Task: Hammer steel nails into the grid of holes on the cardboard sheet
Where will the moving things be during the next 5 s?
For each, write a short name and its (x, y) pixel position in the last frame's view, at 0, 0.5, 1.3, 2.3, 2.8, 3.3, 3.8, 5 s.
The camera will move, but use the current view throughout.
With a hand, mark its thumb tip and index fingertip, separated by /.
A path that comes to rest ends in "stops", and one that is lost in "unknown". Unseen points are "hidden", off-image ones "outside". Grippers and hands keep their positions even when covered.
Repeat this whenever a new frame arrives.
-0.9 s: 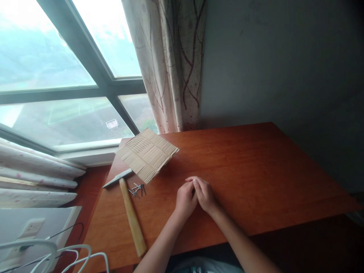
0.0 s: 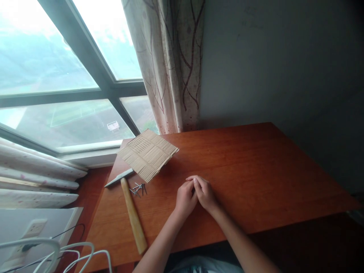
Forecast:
wooden-handled hammer: (131, 209) (131, 209) (131, 209) (131, 209) (131, 209) (130, 211) (130, 208) (221, 177)
left hand: (196, 187)/(198, 190) (196, 187)/(198, 190) (196, 188)/(199, 190) (197, 187)/(199, 190) (149, 200)/(144, 199) (133, 205)/(124, 203) (137, 202)/(130, 199) (195, 216)/(202, 196)
right hand: (195, 179)/(187, 180) (195, 179)/(187, 180) (195, 179)/(187, 180) (195, 179)/(187, 181) (192, 182)/(187, 183) (192, 182)/(187, 184) (192, 183)/(187, 185) (218, 154)/(220, 161)

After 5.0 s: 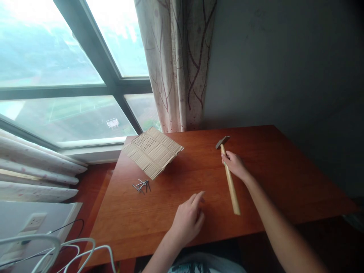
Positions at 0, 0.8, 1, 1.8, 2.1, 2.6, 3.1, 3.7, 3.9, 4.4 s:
cardboard sheet with a grid of holes: (154, 152) (154, 152) (154, 152) (164, 156) (189, 172) (190, 175) stops
left hand: (199, 214)/(206, 194) (191, 207)/(198, 197) (190, 205)/(197, 196) (167, 159)/(166, 151) (185, 178)/(190, 168) (164, 176)/(165, 168) (156, 184)/(157, 178) (157, 184)/(159, 179) (151, 184)/(152, 179) (137, 188)/(136, 184)
right hand: (222, 154)/(224, 161) (220, 155)/(222, 159) (220, 155)/(221, 159) (233, 163)/(231, 159) (218, 168)/(213, 164) (206, 173)/(202, 167) (191, 178)/(188, 170) (191, 175)/(189, 167) (216, 161)/(214, 158) (223, 164)/(224, 160)

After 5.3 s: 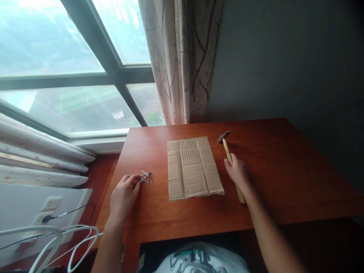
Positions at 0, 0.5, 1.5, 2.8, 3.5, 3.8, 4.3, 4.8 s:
bunch of steel nails: (146, 177) (146, 177) (152, 172) (152, 175) (152, 171) stops
left hand: (141, 180)/(141, 180) (137, 181)/(138, 182) (150, 177)/(152, 172) (145, 186)/(146, 182) (151, 175)/(150, 170) (152, 174)/(152, 169) (145, 176)/(146, 173) (146, 176)/(148, 176)

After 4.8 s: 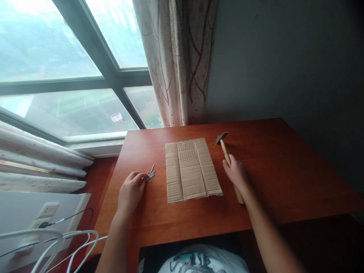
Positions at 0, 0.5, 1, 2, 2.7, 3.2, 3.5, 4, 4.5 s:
left hand: (145, 179)/(147, 179) (150, 169)/(153, 169) (148, 165)/(148, 169) (147, 179)/(145, 174) (140, 190)/(139, 193) (141, 190)/(143, 190) (145, 190)/(145, 191) (148, 180)/(147, 182) (154, 176)/(151, 171)

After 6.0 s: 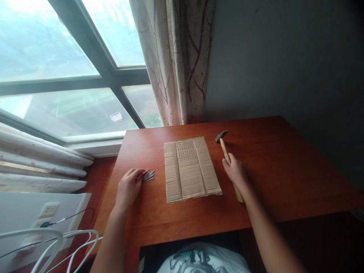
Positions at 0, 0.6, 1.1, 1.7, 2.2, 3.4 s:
left hand: (142, 174)/(145, 173) (155, 167)/(154, 163) (150, 170)/(151, 166) (153, 170)/(149, 165) (151, 173)/(148, 167) (147, 182)/(145, 176)

